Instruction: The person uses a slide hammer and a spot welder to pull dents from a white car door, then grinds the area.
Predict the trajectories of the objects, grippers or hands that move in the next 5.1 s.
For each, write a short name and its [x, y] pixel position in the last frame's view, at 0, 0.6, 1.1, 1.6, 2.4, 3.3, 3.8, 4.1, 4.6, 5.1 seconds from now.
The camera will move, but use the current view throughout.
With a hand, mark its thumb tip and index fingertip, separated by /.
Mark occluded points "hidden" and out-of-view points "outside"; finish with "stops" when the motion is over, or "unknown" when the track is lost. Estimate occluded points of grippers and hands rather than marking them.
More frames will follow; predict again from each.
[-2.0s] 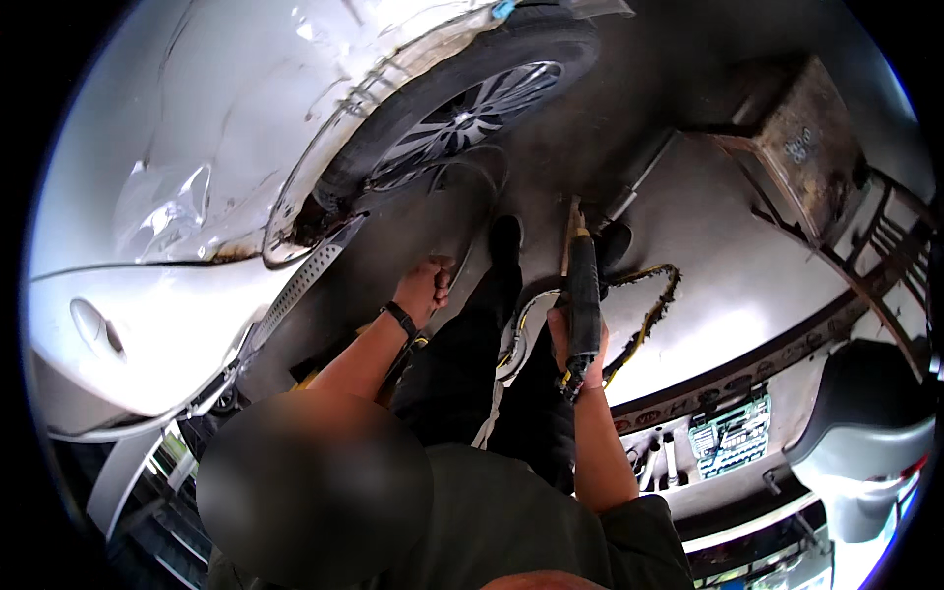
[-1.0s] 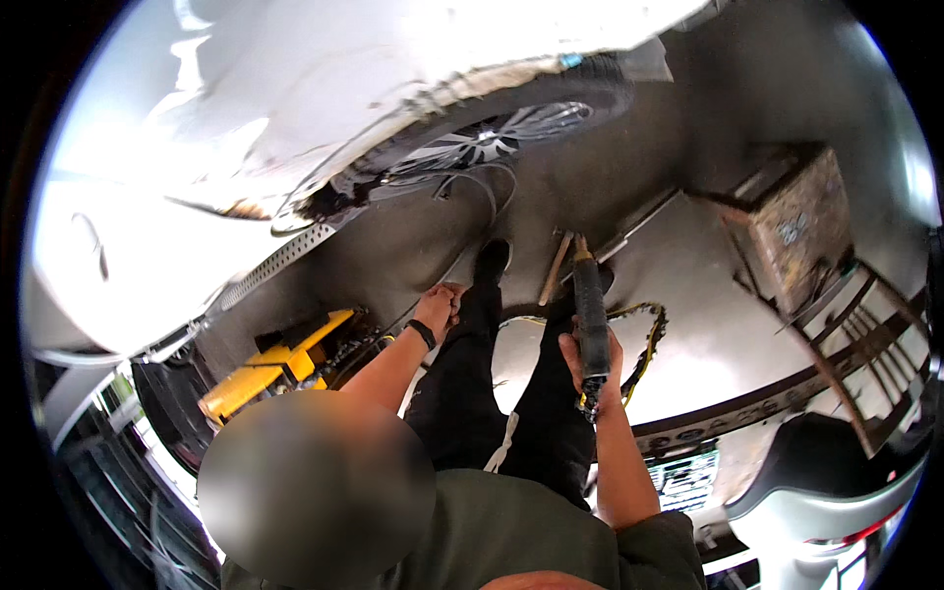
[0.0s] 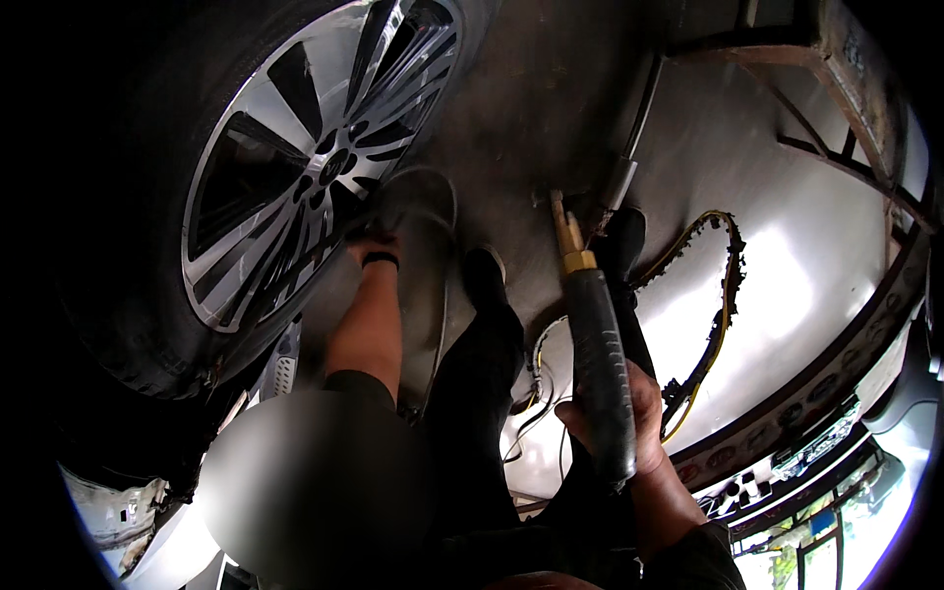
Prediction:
black spot welder gun with brass tip: [597, 354] [638, 391] [670, 441] [608, 500] [329, 562] [443, 582] outside [403, 586] [319, 577] [303, 428]
rusty ground clamp with cable: [372, 233] [305, 391] [371, 406] [403, 392] [325, 418] [321, 466] [277, 497] [252, 476] [197, 429] [192, 445]
left hand: [350, 234]/[367, 229] [301, 355]/[310, 343] [386, 410]/[375, 400] [419, 414]/[419, 394] [396, 470]/[380, 454] [332, 475]/[324, 450] [286, 493]/[275, 479] [258, 472]/[260, 461] [219, 425]/[231, 428] [209, 442]/[226, 436]
right hand: [559, 412]/[582, 389] [596, 442]/[616, 413] [639, 478]/[645, 455] [578, 533]/[589, 497] outside/[368, 562] outside/[467, 573] outside outside/[436, 578] outside/[349, 563] [328, 474]/[301, 436]

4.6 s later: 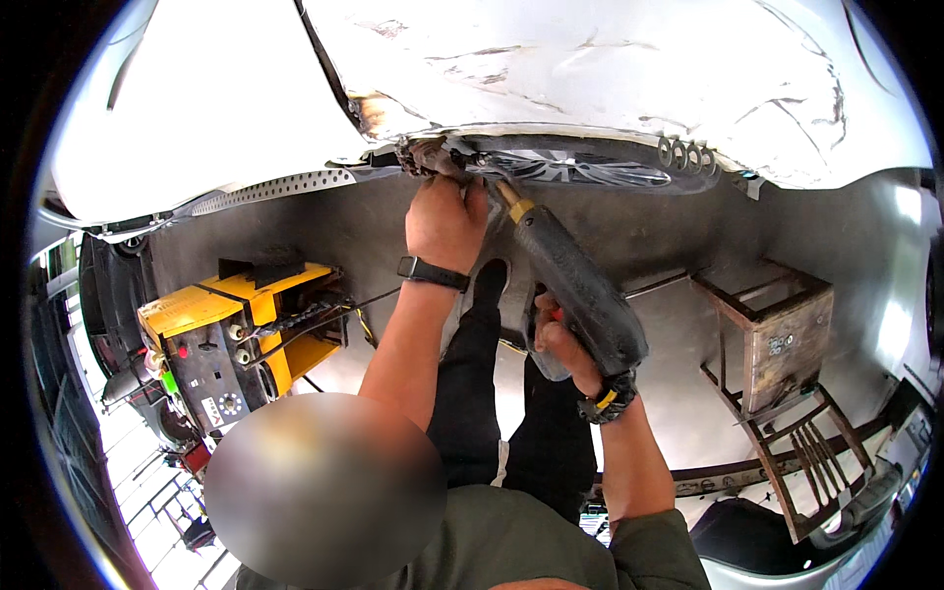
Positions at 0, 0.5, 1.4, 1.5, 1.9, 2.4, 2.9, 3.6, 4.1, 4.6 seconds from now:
black spot welder gun with brass tip: [578, 291] [535, 244] [512, 256] [511, 270] [517, 268] [529, 278] [519, 303] [519, 285] [525, 318] [482, 313]
rusty ground clamp with cable: [437, 159] [439, 157] [526, 284] [515, 269] [494, 208] [475, 226] [467, 176] [456, 162] [453, 164] [461, 162]
left hand: [479, 185]/[463, 190] [479, 185]/[466, 191] [476, 280]/[471, 256] [473, 277]/[469, 258] [479, 283]/[477, 259] [469, 272]/[464, 260] [449, 214]/[446, 209] [455, 203]/[447, 211] [454, 203]/[449, 209] [463, 205]/[457, 215]
right hand: [545, 329]/[542, 303] [506, 267]/[514, 242] [475, 290]/[475, 262] [468, 293]/[474, 266] [460, 288]/[479, 261] [478, 294]/[496, 267] [484, 332]/[484, 308] [487, 334]/[492, 280] [498, 344]/[492, 311] [433, 388]/[439, 327]

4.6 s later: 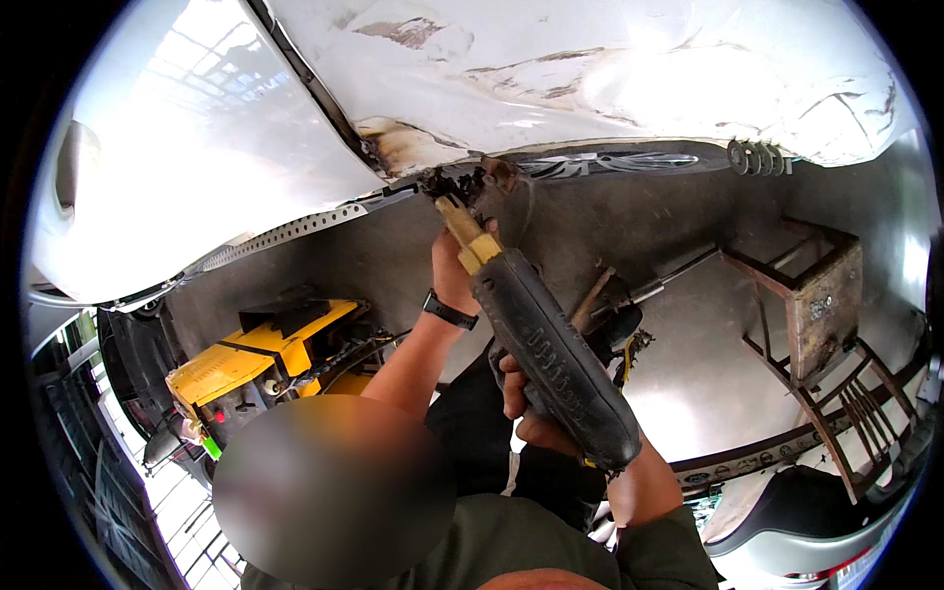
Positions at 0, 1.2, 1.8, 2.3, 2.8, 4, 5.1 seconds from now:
black spot welder gun with brass tip: [549, 351] [567, 328] [570, 385] [602, 388] [716, 407] [759, 378] [750, 325]
small metal pull washer: hidden hidden hidden hidden [669, 297] [786, 235] [782, 168]
left hand: [494, 226]/[489, 236] [494, 237]/[495, 229] [483, 216]/[477, 219] [456, 250]/[453, 239] [639, 280]/[654, 272] [746, 211]/[757, 214] [721, 162]/[735, 170]
right hand: [510, 440]/[504, 373] [521, 398]/[521, 347] [539, 440]/[538, 399] [572, 436]/[569, 397] [686, 447]/[679, 421] [724, 447]/[725, 393] [727, 370]/[727, 336]

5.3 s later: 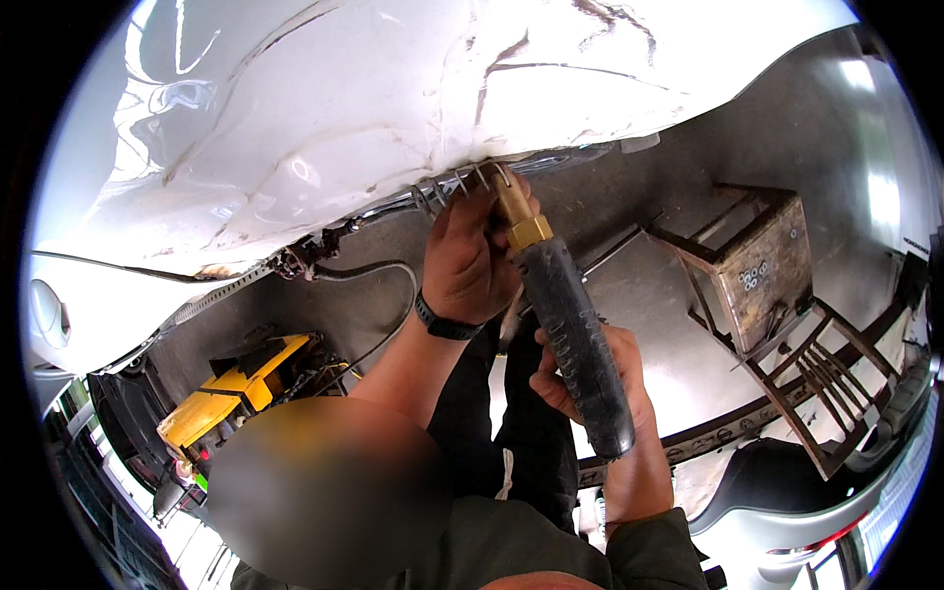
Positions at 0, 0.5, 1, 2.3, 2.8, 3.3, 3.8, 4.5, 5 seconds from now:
black spot welder gun with brass tip: [572, 336] [568, 335] [569, 336] [550, 329] [555, 331] [565, 378] [582, 380] [574, 380] [575, 350]
small metal pull washer: hidden hidden hidden hidden [483, 273] [499, 261] [520, 230] [532, 236] [521, 204]
small metal pull washer: hidden hidden hidden hidden hidden [495, 277] [511, 245] hidden hidden
left hand: [475, 183]/[500, 180] [473, 183]/[503, 171] [472, 185]/[503, 173] [470, 194]/[500, 179] [475, 248]/[501, 248] [492, 251]/[515, 238] [510, 227]/[521, 213] [522, 232]/[532, 222] [514, 205]/[529, 191]
right hand: [536, 386]/[546, 349] [534, 385]/[544, 349] [533, 383]/[545, 346] [532, 351]/[533, 318] [533, 372]/[538, 334] [542, 406]/[557, 389] [544, 410]/[558, 383] [537, 425]/[545, 394] [546, 391]/[557, 364]

